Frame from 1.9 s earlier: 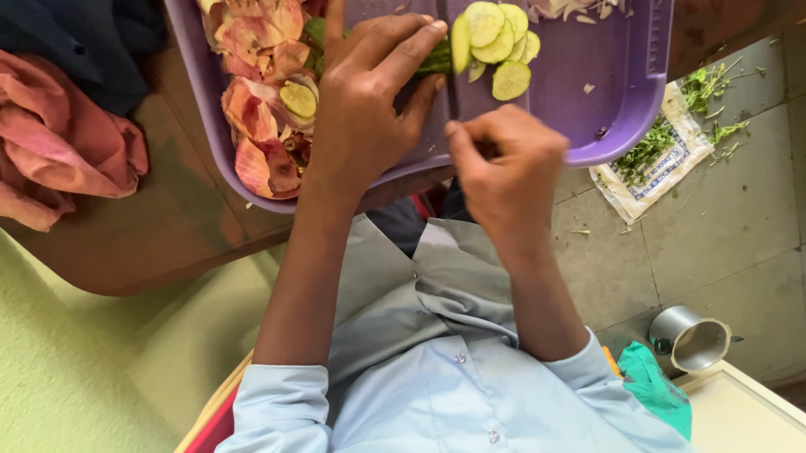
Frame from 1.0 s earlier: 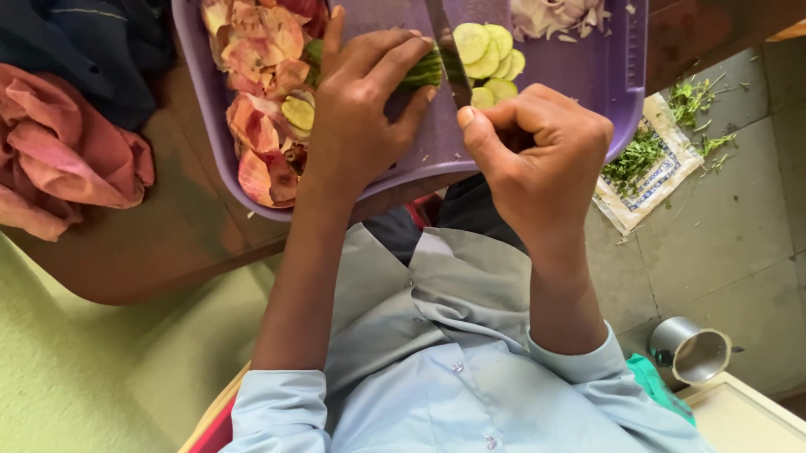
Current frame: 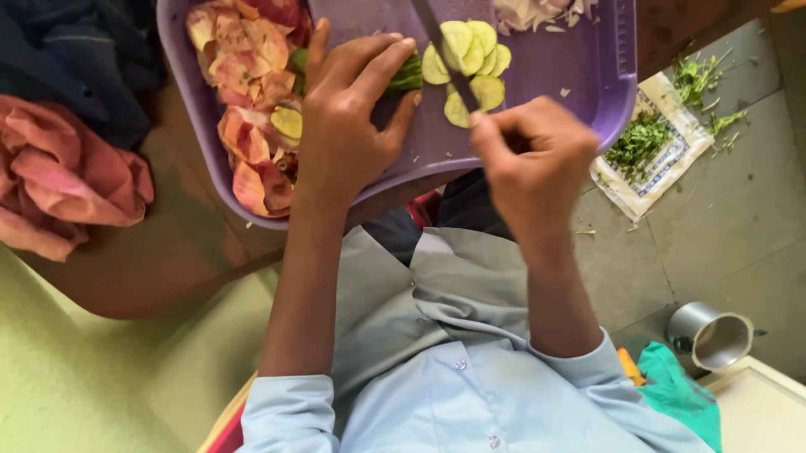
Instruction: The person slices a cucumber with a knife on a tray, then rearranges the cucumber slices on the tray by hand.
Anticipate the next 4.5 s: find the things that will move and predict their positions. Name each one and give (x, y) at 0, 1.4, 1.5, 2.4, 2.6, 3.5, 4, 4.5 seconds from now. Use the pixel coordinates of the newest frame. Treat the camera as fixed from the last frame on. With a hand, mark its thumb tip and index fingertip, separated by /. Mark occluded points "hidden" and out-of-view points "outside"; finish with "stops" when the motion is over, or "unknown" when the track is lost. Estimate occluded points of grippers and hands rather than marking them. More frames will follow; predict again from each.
knife: (453, 70) (433, 81) (446, 67) (432, 78) (427, 95) (427, 72) (424, 95) (424, 77)
green cucumber: (388, 72) (386, 81) (387, 73) (399, 86) (398, 87) stops
left hand: (412, 96)/(407, 46) (410, 101)/(405, 53) (410, 99)/(404, 50) (416, 104)/(410, 58) (416, 108)/(411, 63) stops
right hand: (474, 115)/(482, 125) (455, 133)/(463, 138) (469, 124)/(476, 130) (450, 136)/(458, 145) (437, 144)/(444, 152) (449, 131)/(459, 138) (434, 150)/(442, 150) (443, 130)/(452, 133)

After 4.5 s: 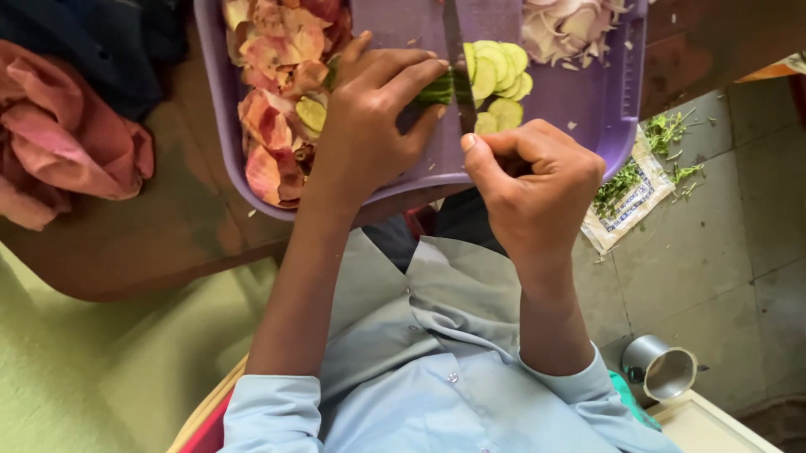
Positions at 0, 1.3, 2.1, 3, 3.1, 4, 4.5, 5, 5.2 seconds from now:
knife: (461, 81) (482, 72) (460, 89) (462, 81) (457, 78) (456, 90) (443, 100) (460, 80) (457, 85)
right hand: (471, 135)/(480, 139) (505, 127)/(510, 139) (462, 141)/(472, 147) (481, 141)/(488, 149) (475, 139)/(483, 148) (458, 145)/(465, 157) (452, 153)/(457, 162) (471, 140)/(480, 152) (463, 144)/(470, 153)

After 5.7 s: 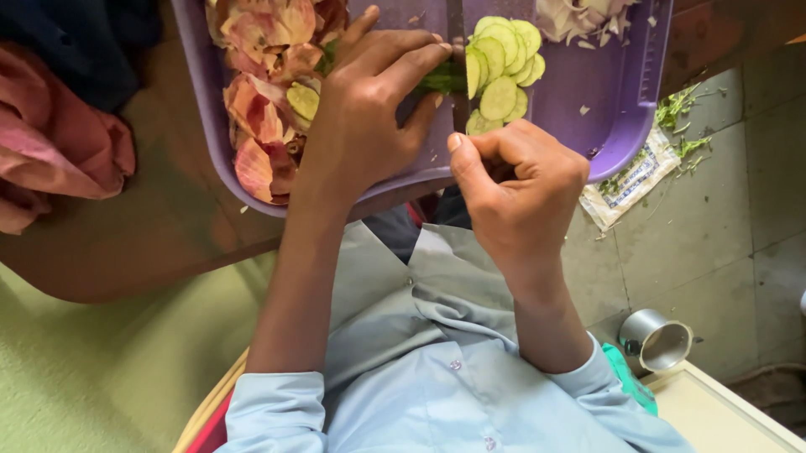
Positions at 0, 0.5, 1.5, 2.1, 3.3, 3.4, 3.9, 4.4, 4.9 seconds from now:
knife: (458, 78) (441, 87) (499, 62) (492, 85) (443, 80) stops
green cucumber: (433, 78) (419, 72) (423, 68) (386, 65) stops
large bunch of cucumber slices: (504, 62) (504, 62) (504, 62) (504, 62) (495, 57) (499, 59) (516, 72) (519, 65) (561, 20)
left hand: (435, 95)/(445, 50) (428, 97)/(440, 51) (452, 101)/(505, 49) (444, 98)/(476, 42) (513, 138)/(456, 60) (509, 133)/(461, 54) (513, 115)/(502, 46) (513, 128)/(499, 38) (517, 132)/(512, 52)
right hand: (458, 139)/(467, 151) (434, 147)/(441, 158) (502, 139)/(505, 146) (452, 155)/(463, 155) (488, 40)/outside (494, 55)/(529, 6) (519, 71)/(520, 37) (506, 89)/(528, 25) (560, 50)/(572, 0)

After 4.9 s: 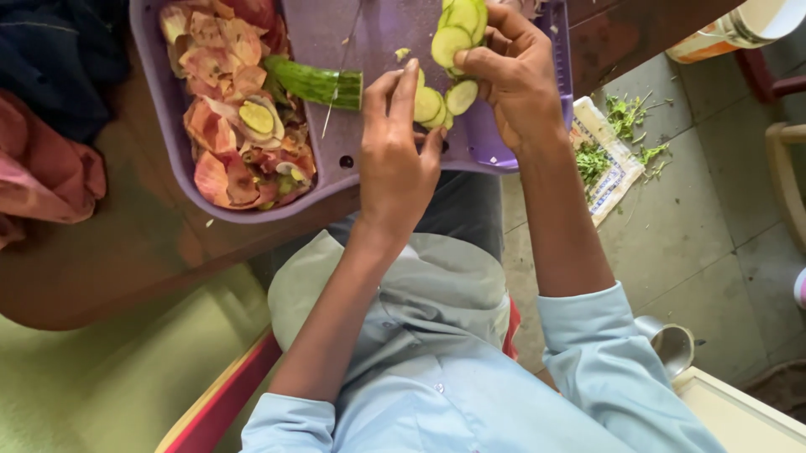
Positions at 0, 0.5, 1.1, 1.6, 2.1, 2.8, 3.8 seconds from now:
knife: (340, 73) (340, 73) (340, 73) (340, 73) (340, 73) (340, 73) (377, 108)
large bunch of cucumber slices: (460, 30) (520, 45) (490, 68) stops
small stack of cucumber slices: (432, 108) (432, 118) (431, 117) (466, 111) (526, 59) (526, 59) hidden
left hand: (443, 130)/(415, 58) (449, 135)/(432, 82) (439, 130)/(432, 82) (437, 159)/(447, 67) (441, 147)/(444, 96) (419, 171)/(433, 147) (320, 117)/(320, 62)
right hand: (462, 53)/(462, 12) (531, 42)/(532, 31) (564, 55)/(556, 50) (453, 116)/(471, 83) (564, 68)/(557, 57) (495, 104)/(475, 75) (367, 118)/(375, 124)

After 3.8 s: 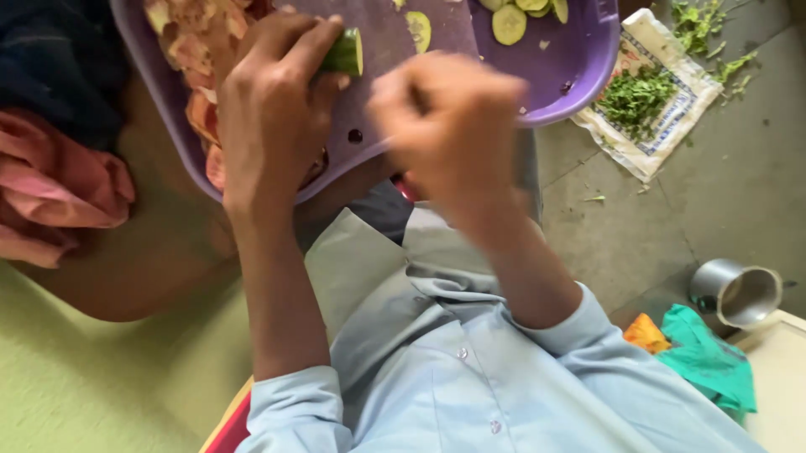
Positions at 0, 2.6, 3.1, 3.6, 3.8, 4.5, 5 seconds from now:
knife: (397, 60) (455, 60) (436, 57) (432, 75) (440, 59) (423, 49) (425, 49)
green cucumber: (330, 50) hidden hidden (363, 61) (370, 48) (371, 51) (378, 46)
right hand: (389, 73)/(399, 78) (471, 67)/(473, 81) (460, 71)/(458, 82) (440, 100)/(450, 111) (456, 83)/(463, 88) (448, 74)/(457, 85) (451, 80)/(457, 85)

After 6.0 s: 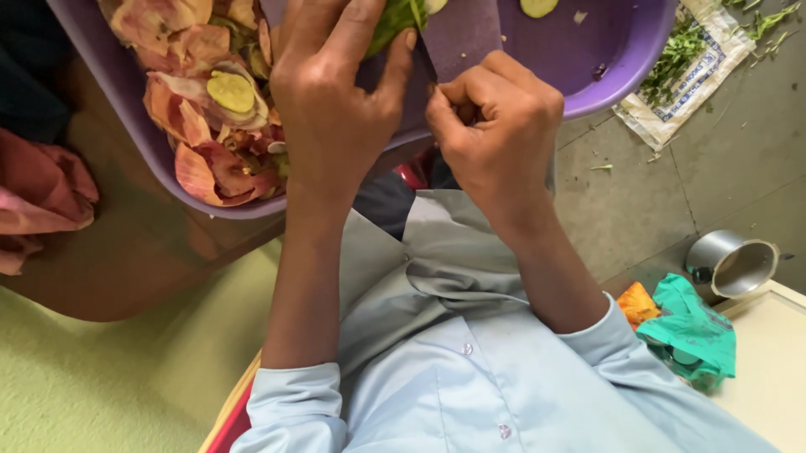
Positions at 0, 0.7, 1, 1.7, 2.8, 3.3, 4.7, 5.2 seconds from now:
knife: (423, 44) (440, 27) (426, 42) (435, 35) (430, 29) (424, 30) (419, 31) (415, 43)
green cucumber: (393, 20) (393, 24) (395, 23) (393, 27) (387, 26) (388, 24) (377, 32) (379, 36)
left hand: (405, 35)/outside (406, 38)/outside (401, 43)/outside (409, 39)/outside (403, 36)/outside (401, 37)/outside (396, 41)/(378, 4) (399, 42)/(384, 6)
right hand: (433, 89)/(449, 100) (462, 67)/(478, 87) (438, 85)/(455, 96) (459, 78)/(470, 87) (452, 77)/(468, 91) (445, 77)/(461, 94) (437, 86)/(454, 102) (432, 92)/(447, 105)

